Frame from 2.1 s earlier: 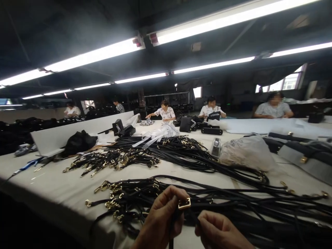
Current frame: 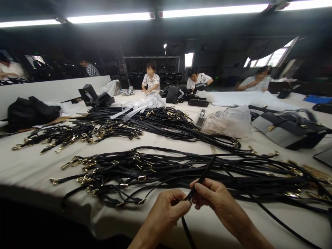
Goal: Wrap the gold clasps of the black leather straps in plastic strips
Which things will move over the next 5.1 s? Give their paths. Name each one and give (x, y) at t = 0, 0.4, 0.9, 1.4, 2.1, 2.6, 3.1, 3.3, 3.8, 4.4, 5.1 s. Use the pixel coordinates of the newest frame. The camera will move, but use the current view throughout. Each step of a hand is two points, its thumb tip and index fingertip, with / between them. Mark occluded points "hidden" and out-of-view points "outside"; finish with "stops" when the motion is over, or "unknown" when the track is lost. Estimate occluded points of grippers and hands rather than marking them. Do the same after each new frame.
long black leather strap: (197, 188) (195, 190) (186, 214) (182, 201) (185, 210) (185, 208) (186, 212) (189, 213) (190, 216) (166, 216) (168, 221)
short black strap with gold buckle: (185, 200) (183, 200) (179, 194) (179, 193) (179, 186) (178, 187) (175, 189) (177, 193) (171, 192) (158, 194) (161, 196)
left hand: (188, 203)/(190, 211) (185, 195)/(191, 196) (181, 192)/(183, 185) (191, 197)/(186, 185) (180, 186)/(180, 190) (179, 184)/(177, 186) (177, 187)/(175, 188) (182, 190)/(177, 192) (174, 200)/(174, 189) (161, 197)/(162, 191) (167, 203)/(164, 194)
right hand: (194, 184)/(190, 188) (191, 187)/(187, 191) (190, 203)/(182, 195) (185, 200)/(188, 196) (179, 182)/(181, 189) (185, 183)/(182, 187) (182, 195)/(178, 191) (181, 193)/(182, 192) (178, 183)/(173, 179) (170, 183)/(182, 190) (169, 194)/(177, 202)

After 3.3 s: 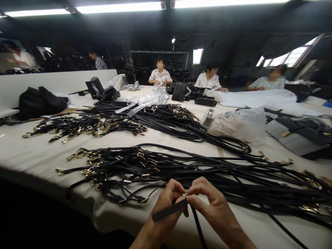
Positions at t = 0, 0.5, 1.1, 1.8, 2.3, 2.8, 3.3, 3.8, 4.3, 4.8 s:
long black leather strap: (196, 220) (197, 223) (171, 221) (173, 226) (174, 229) (171, 231) (171, 230) (170, 231) (181, 225) (183, 231)
short black strap with gold buckle: (183, 196) (176, 194) (163, 195) (167, 198) (165, 205) (164, 205) (164, 205) (166, 209) (170, 205) (170, 214)
left hand: (189, 193)/(183, 195) (180, 204)/(180, 192) (166, 199)/(168, 193) (172, 205)/(170, 196) (176, 213)/(176, 204) (176, 213)/(176, 205) (172, 211)/(168, 209) (172, 218)/(170, 210) (166, 211)/(165, 205) unknown
right hand: (187, 197)/(188, 196) (185, 186)/(178, 181) (178, 186)/(189, 194) (176, 197)/(184, 206) (174, 204)/(181, 211) (172, 205)/(180, 214) (169, 200)/(181, 209) (173, 204)/(184, 213) (173, 211)/(168, 202) (177, 219)/(176, 212)

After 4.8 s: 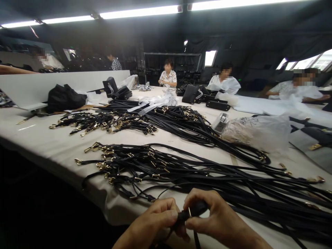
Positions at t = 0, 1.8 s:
long black leather strap: (196, 237) (178, 219)
short black strap with gold buckle: (182, 216) (156, 204)
right hand: (190, 224)/(188, 216) (175, 216)/(175, 236)

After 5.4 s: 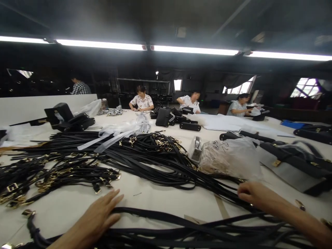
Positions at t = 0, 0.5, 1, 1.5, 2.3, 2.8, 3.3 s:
bundle of long black straps: (166, 173) (167, 169) (166, 171) (163, 169) (167, 175) (173, 178) (180, 161)
left hand: (116, 212)/(123, 196) (145, 188)/(151, 166) (170, 194)/(166, 177) (166, 185)/(166, 168) (160, 186)/(159, 177) (158, 180)/(158, 174) (167, 171)/(166, 160)
right hand: (246, 196)/(244, 198) (207, 178)/(203, 171) (175, 167)/(172, 165) (173, 171)/(172, 172) (184, 195)/(180, 183) unknown

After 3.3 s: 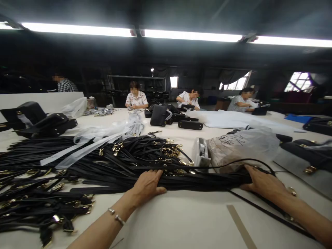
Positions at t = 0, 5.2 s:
bundle of long black straps: (182, 182) (164, 183)
left hand: (164, 189)/(163, 173) outside
right hand: (245, 181)/(242, 167) outside

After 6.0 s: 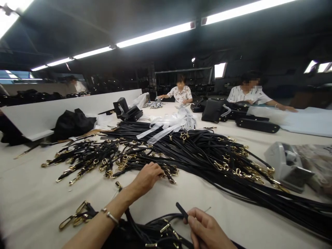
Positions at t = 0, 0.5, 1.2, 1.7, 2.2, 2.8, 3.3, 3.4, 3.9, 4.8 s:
long black leather strap: (189, 219) outside hidden hidden hidden hidden hidden hidden hidden hidden
short black strap with gold buckle: (162, 173) outside hidden hidden hidden hidden hidden hidden hidden hidden
left hand: (159, 174)/(163, 177) outside/(241, 242) unknown
right hand: (186, 213)/(185, 225) outside unknown

